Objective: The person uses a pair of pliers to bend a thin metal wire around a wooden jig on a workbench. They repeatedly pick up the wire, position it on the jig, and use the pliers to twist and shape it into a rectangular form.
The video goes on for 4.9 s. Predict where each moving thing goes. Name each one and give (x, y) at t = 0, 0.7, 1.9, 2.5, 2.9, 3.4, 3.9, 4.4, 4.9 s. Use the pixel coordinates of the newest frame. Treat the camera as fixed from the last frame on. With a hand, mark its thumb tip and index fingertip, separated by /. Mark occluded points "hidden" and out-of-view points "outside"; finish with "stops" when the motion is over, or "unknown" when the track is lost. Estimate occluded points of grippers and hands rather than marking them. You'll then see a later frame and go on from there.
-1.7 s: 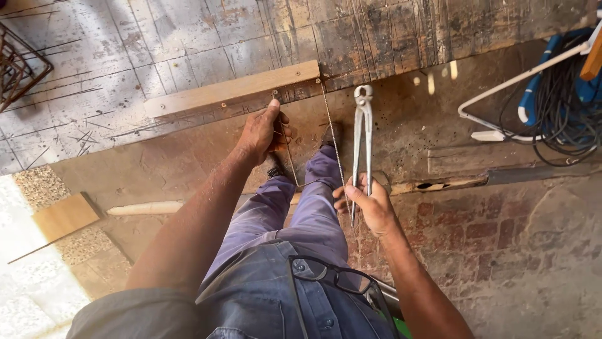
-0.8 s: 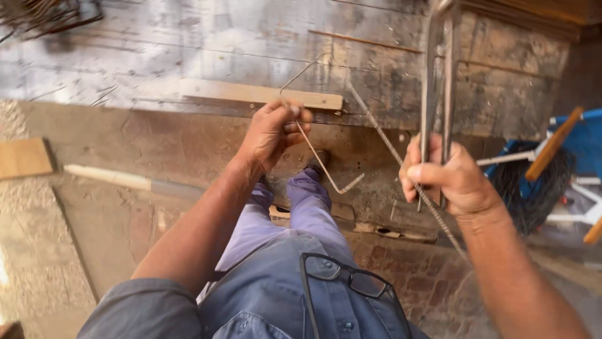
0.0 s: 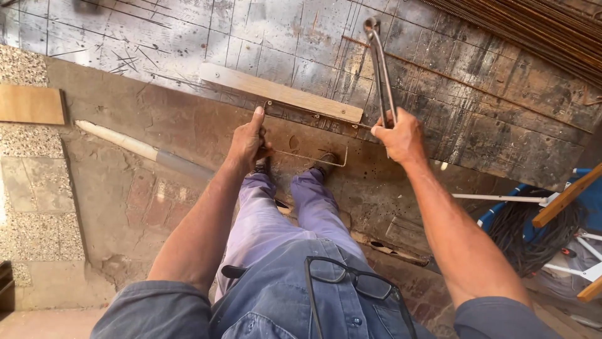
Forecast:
long steel pliers: (382, 77) (409, 159) (385, 164) (341, 174) (330, 172) (323, 164) (318, 162) (317, 160) (322, 164)
right hand: (378, 133)/(379, 126) (426, 190)/(411, 186) (406, 205)/(400, 204) (312, 214)/(313, 214) (295, 199)/(297, 201) (283, 190)/(286, 192) (277, 183)/(279, 186) (273, 180)/(276, 182) (290, 187)/(285, 179)

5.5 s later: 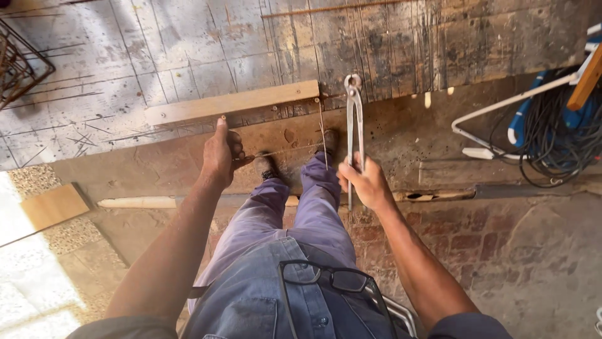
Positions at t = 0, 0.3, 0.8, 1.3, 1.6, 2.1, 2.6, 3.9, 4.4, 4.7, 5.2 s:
long steel pliers: (355, 132) (340, 110) (363, 55) (318, 63) (317, 49) (307, 49) (372, 92) (366, 123) (327, 158) (306, 161) (302, 157)
thin bent metal wire: (277, 130) (276, 131) (259, 114) (302, 146) stops
left hand: (222, 120)/(238, 140) (228, 126)/(238, 134) (211, 125)/(215, 120) (281, 121)/(290, 138) (277, 116)/(288, 126) (274, 116)/(286, 129) (276, 115)/(287, 129) (273, 119)/(284, 133) (275, 115)/(289, 131) stops
right hand: (337, 166)/(341, 173) (326, 151)/(331, 152) (342, 114)/(348, 100) (341, 112)/(341, 106) (338, 98)/(336, 90) (330, 96)/(331, 87) (385, 114)/(385, 122) (395, 149)/(397, 155) (311, 198)/(314, 199) (278, 187)/(281, 188) (285, 177)/(274, 177)

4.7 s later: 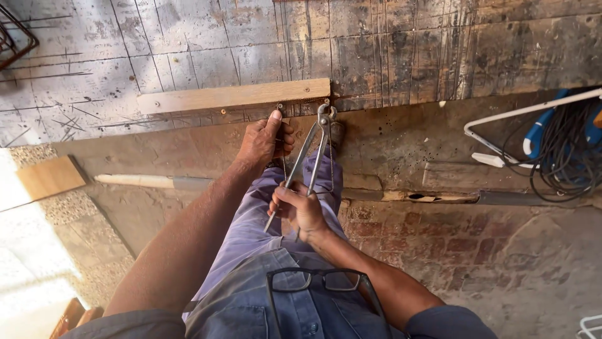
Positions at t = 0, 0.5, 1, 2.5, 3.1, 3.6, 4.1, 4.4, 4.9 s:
long steel pliers: (309, 162) (304, 160) (362, 171) hidden (362, 195) (387, 193) (417, 221) (409, 200) (374, 191)
thin bent metal wire: (307, 149) (309, 149) (309, 158) outside hidden hidden hidden hidden hidden
long rusty metal wire: outside outside outside outside outside outside outside (371, 2) (126, 118)
left hand: (279, 110)/(292, 129) (281, 109)/(292, 130) (297, 192)/(298, 194) outside outside (307, 26)/(307, 9) (355, 7)/outside (280, 30)/(258, 35) (112, 111)/(97, 134)
right hand: (276, 188)/(279, 188) (284, 180)/(273, 177) (373, 202)/(374, 196) unknown

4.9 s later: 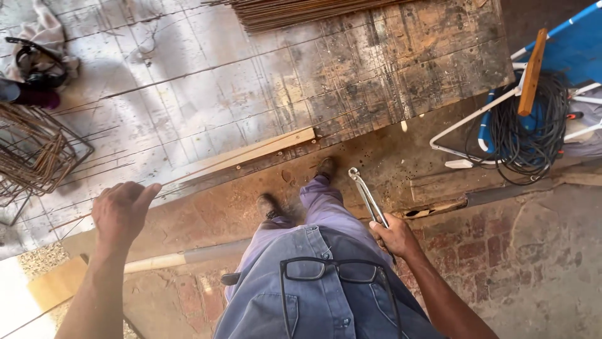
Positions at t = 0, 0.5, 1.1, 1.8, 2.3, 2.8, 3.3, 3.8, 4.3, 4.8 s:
long steel pliers: (370, 202) (360, 212) (376, 205) (368, 154) (368, 143) (364, 142) (362, 144) (353, 169) (318, 186) (301, 188)
long rusty metal wire: (183, 177) (181, 186) (188, 183) (200, 185) (206, 183) (206, 186) (209, 181) (202, 181) (196, 182) (194, 182)
left hand: (157, 183)/(144, 205) (136, 198)/(124, 205) (142, 198)/(122, 203) (138, 198)/(122, 203) (136, 201)/(123, 203) (129, 207)/(117, 210) (140, 197)/(127, 202) (139, 200)/(126, 202) (136, 201)/(123, 203) (140, 199)/(128, 202)
right hand: (373, 223)/(378, 230) (363, 235)/(369, 241) (381, 222)/(379, 223) (391, 152)/(378, 160) (384, 143)/(397, 160) (394, 155)/(394, 145) (395, 158)/(396, 146) (374, 199)/(373, 197) (307, 224)/(311, 224) (277, 217)/(281, 218)

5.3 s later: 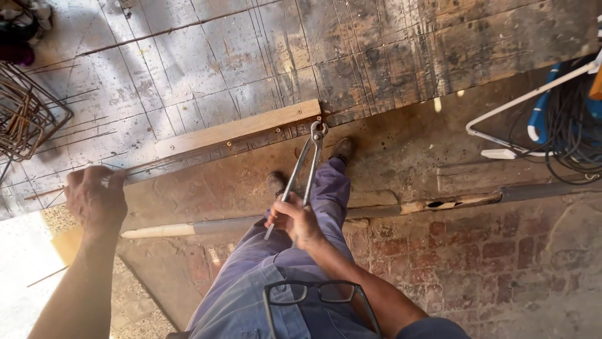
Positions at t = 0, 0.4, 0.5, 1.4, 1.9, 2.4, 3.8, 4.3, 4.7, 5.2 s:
long steel pliers: (302, 172) (325, 177) (331, 173) (385, 48) (419, 74) (394, 75) (379, 65) (384, 62) (394, 99) (386, 129)
long rusty metal wire: (179, 158) (163, 161) (162, 161) (366, 89) (400, 102) (400, 117) (343, 110) (344, 110) (357, 107) (366, 103)
left hand: (123, 172)/(114, 173) (122, 170)/(116, 172) (122, 168)/(122, 168) (396, 236)/(396, 218) unknown
right hand: (274, 206)/(279, 206) (317, 205)/(305, 205) (323, 206)/(307, 193) (362, 112)/(365, 112) (407, 125)/(408, 124) (405, 126)/(408, 127) (397, 98)/(395, 94) (398, 101)/(401, 95) (413, 115)/(408, 119) (409, 131)/(392, 139)

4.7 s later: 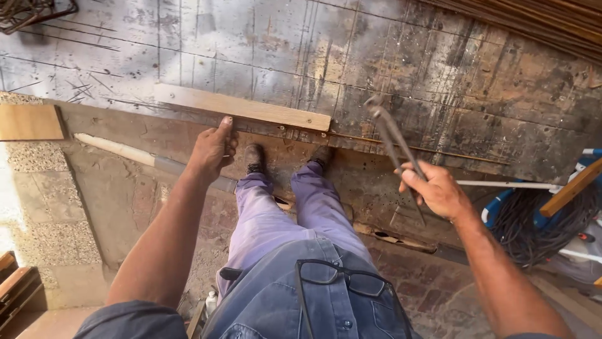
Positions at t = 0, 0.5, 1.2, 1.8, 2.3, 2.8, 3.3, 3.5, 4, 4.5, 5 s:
long steel pliers: (396, 151) (376, 173) (378, 168) (376, 166) (356, 178) (314, 190) (295, 183) (292, 182) (289, 182) (342, 210) (350, 201)
long rusty metal wire: (362, 139) (371, 141) (370, 142) (370, 145) (334, 140) (328, 153) (321, 155) (320, 155) (320, 153) (321, 157) (327, 170)
left hand: (230, 118)/(235, 136) (232, 126)/(236, 135) stops
right hand: (404, 173)/(399, 172) (394, 186)/(377, 182) (393, 177)/(386, 196) (392, 189)/(398, 196) (357, 220)/(360, 220) (287, 217)/(288, 220) (262, 201)/(264, 203) (258, 197)/(259, 199) (255, 192)/(257, 194) (317, 231)/(318, 227) (323, 225)/(327, 220)

